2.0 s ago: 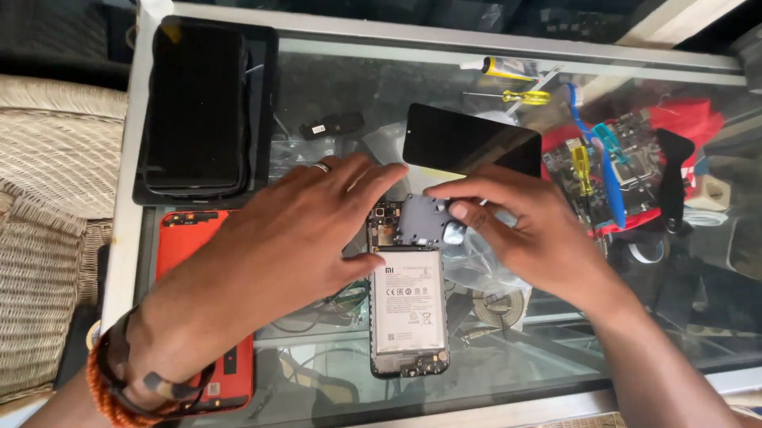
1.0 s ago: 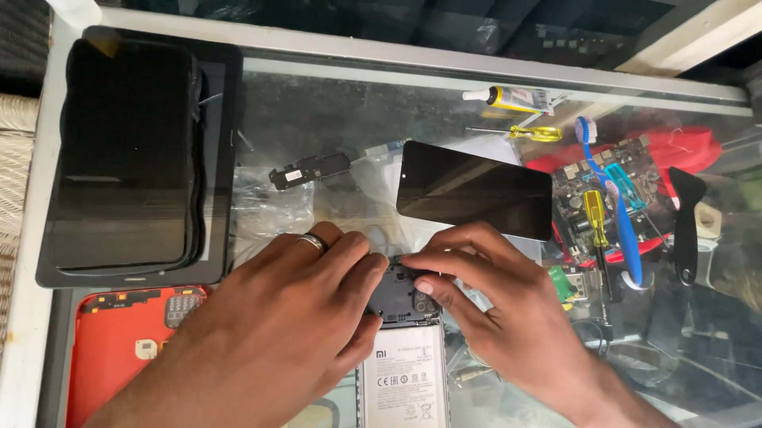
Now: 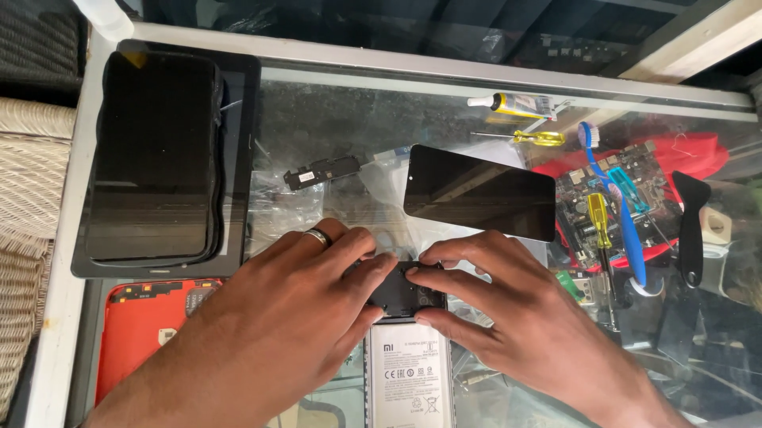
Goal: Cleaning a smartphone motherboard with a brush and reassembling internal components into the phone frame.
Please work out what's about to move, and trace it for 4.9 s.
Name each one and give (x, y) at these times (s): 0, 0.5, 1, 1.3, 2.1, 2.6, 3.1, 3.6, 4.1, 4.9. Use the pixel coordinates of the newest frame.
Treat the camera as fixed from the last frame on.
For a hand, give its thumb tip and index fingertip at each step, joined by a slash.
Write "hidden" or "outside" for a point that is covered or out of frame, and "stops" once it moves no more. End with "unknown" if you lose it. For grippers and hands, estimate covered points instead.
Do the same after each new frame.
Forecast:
black plastic motherboard cover: (405, 291) (405, 291) (405, 292) (403, 291) (407, 291) (411, 290) (456, 263) (439, 261) (417, 278) (403, 289)
left hand: (377, 312)/(376, 269) (376, 312)/(378, 269) (339, 293)/(373, 272) (380, 319)/(377, 271) (387, 320)/(360, 277) (398, 319)/(371, 263) (427, 278)/(420, 259) (442, 303)/(411, 299) (389, 317)/(372, 215) (372, 315)/(366, 281)
right hand: (418, 324)/(411, 278) (421, 325)/(412, 281) (422, 320)/(414, 280) (421, 323)/(414, 282) (420, 324)/(416, 270) (429, 323)/(419, 266) (453, 303)/(476, 231) (453, 317)/(536, 242) (441, 335)/(439, 278) (434, 331)/(418, 297)

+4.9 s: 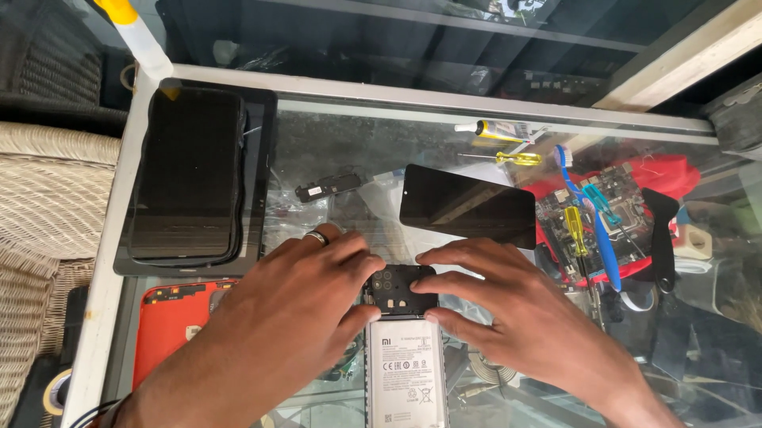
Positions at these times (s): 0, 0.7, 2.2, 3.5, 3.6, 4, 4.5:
black plastic motherboard cover: (401, 290) (403, 294) (414, 325) (478, 321) stops
yellow-handled screwdriver with dark shaft: (577, 238) (577, 238) (577, 238) (583, 235) (580, 233) (595, 224) (569, 225)
left hand: (374, 311)/(368, 282) (372, 298)/(371, 289) (377, 309)/(392, 298) (327, 318)/(399, 291) stops
right hand: (427, 321)/(414, 292) (427, 312)/(411, 295) (442, 318)/(414, 306) (598, 235)/(588, 227) (589, 233)/(587, 225) (609, 220)/(591, 190) (591, 219)/(584, 196)

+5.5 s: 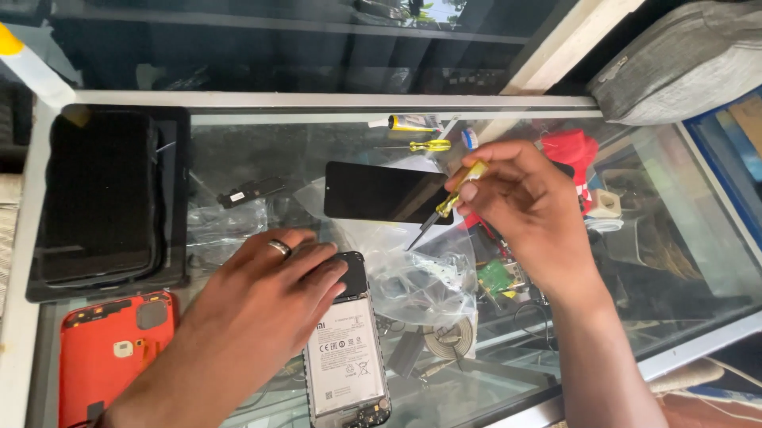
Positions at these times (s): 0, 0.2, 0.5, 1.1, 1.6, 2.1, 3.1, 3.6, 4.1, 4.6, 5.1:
yellow-handled screwdriver with dark shaft: (448, 204) (435, 221) (428, 234) (430, 237) (439, 239) (440, 250) (453, 275) (452, 268) (447, 224) (396, 220) (388, 225)
left hand: (336, 290)/(336, 267) (356, 277)/(352, 265) (366, 283)/(362, 270) (367, 279)/(360, 281) (369, 280)/(358, 280) (357, 268)/(347, 275) (358, 273)/(348, 276) (354, 274)/(348, 274) (313, 284)/(332, 276) (304, 299)/(339, 278) (311, 297)/(335, 277)
right hand: (464, 191)/(470, 163) (453, 211)/(458, 181) (448, 223)/(456, 193) (454, 231)/(467, 200) (467, 232)/(483, 200) (474, 256)/(491, 226) (492, 298)/(528, 266) (487, 278)/(528, 249) (477, 219)/(502, 197) (408, 223)/(421, 191) (396, 236)/(407, 199)

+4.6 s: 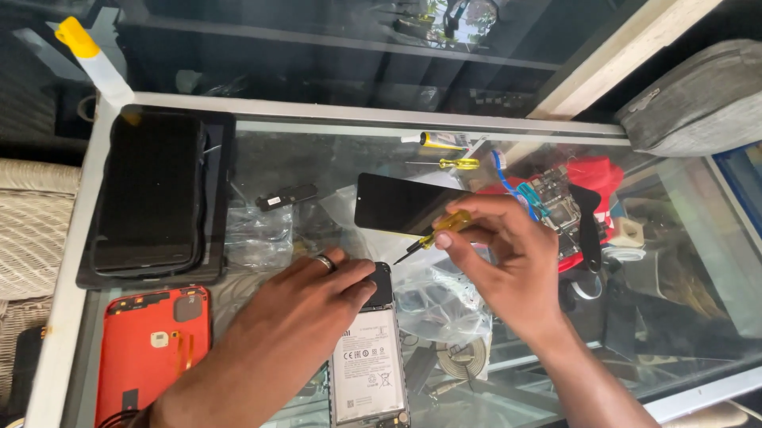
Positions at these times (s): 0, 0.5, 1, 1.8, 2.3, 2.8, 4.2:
yellow-handled screwdriver with dark shaft: (431, 238) (423, 244) (419, 245) (414, 250) (411, 250) (412, 250) (399, 255)
right hand: (440, 242)/(456, 211) (428, 253)/(441, 218) (425, 253)/(437, 221) (413, 257)/(426, 229) (397, 270)/(429, 227) (408, 263)/(437, 229) (400, 261)/(401, 237)

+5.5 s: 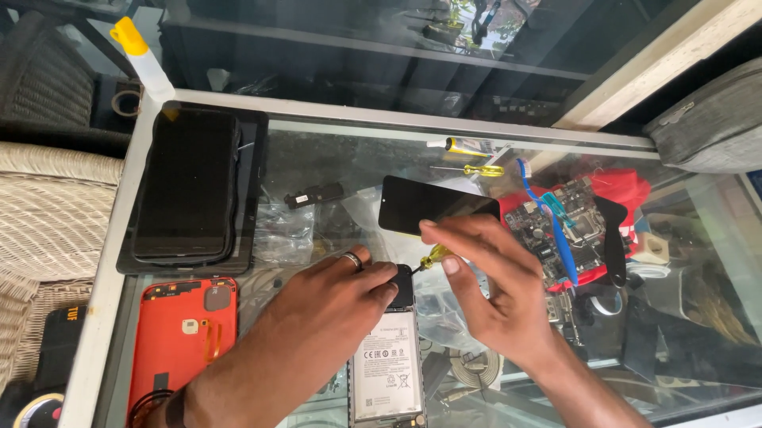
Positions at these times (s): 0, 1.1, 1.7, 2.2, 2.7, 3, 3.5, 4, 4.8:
yellow-handled screwdriver with dark shaft: (431, 258) (434, 256) (434, 254) (437, 250) (436, 248) (519, 231) (512, 236) (508, 235) (462, 230)
left hand: (359, 304)/(377, 303) (358, 302)/(380, 296) (358, 299)/(376, 299) (355, 299)/(376, 299) (347, 302)/(379, 292) (334, 320)/(383, 288) (337, 329)/(383, 290) (337, 324)/(384, 287) (341, 315)/(385, 288)
right hand: (450, 255)/(428, 226) (435, 261)/(430, 227) (429, 260)/(439, 240) (433, 258)/(432, 237) (425, 253)/(433, 233) (526, 222)/(534, 197) (507, 215)/(507, 212) (501, 218)/(503, 211) (475, 201)/(485, 213)

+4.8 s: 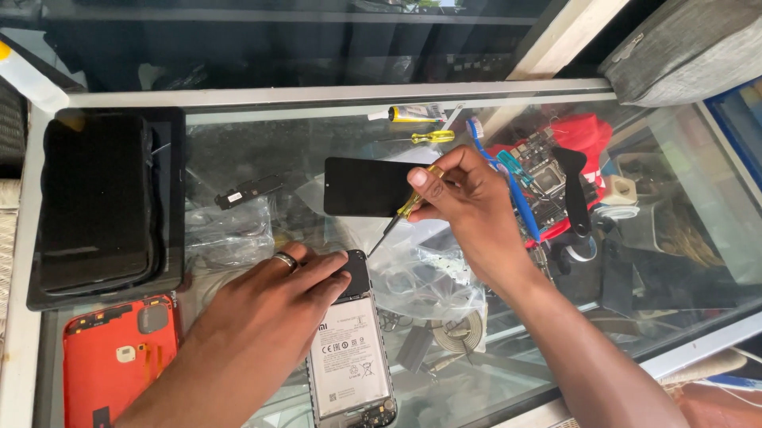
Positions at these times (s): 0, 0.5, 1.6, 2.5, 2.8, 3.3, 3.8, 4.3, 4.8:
yellow-handled screwdriver with dark shaft: (407, 207) (404, 205) (408, 223) (407, 233) (407, 237) (408, 244) (410, 247) (408, 254) (406, 255)
left hand: (297, 313)/(339, 279) (299, 311)/(337, 280) (353, 281)/(346, 278) (343, 274)/(334, 287) (342, 273)/(333, 285) (341, 274)/(332, 284) (342, 276)/(332, 283) (340, 275)/(331, 280) (333, 272)/(331, 273)
right hand: (414, 174)/(430, 185) (404, 177)/(429, 191) (421, 192)/(433, 191) (419, 215)/(445, 204) (417, 221)/(444, 208) (418, 238)/(455, 216) (426, 243)/(462, 218) (421, 255)/(457, 229) (416, 269)/(434, 229)

